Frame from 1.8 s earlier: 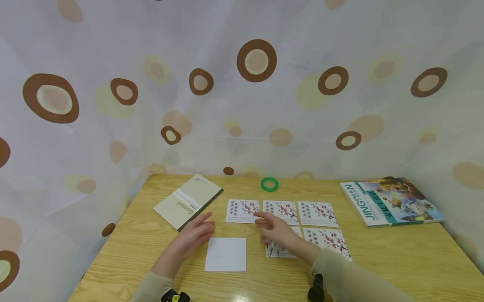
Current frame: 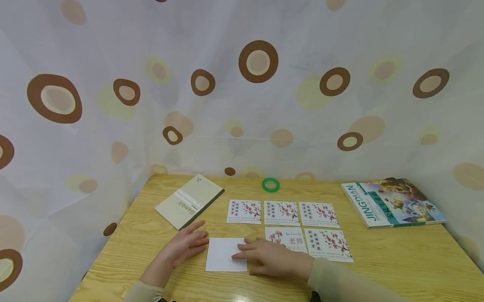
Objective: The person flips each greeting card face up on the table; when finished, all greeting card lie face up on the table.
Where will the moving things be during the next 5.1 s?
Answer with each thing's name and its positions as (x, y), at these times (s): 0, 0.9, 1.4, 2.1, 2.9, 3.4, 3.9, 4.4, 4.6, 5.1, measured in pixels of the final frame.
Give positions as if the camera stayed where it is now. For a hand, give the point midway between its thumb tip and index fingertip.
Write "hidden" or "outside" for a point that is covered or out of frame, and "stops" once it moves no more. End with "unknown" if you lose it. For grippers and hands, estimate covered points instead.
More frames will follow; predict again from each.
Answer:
white greeting card with plum blossom print: (227, 254) (229, 252) (228, 249) (229, 246) (230, 242) (233, 241) (234, 241) (237, 237) (239, 236) (242, 237)
left hand: (211, 224) (217, 230) (219, 235) (220, 233) (219, 228) (222, 229) (221, 230) (223, 229) (225, 231) (227, 233)
right hand: (246, 260) (246, 257) (246, 256) (249, 249) (252, 242) (254, 238) (255, 234) (259, 226) (261, 224) (262, 222)

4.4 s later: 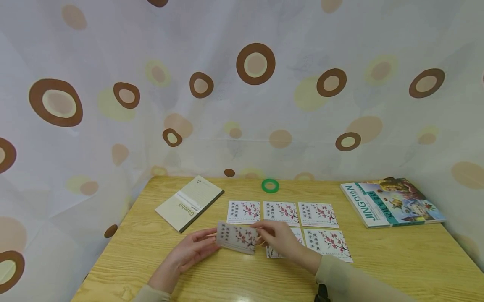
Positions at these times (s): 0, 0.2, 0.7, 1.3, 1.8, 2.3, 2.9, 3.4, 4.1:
right hand: (258, 226) (260, 224) (262, 222) (262, 221) (263, 223) (265, 222) stops

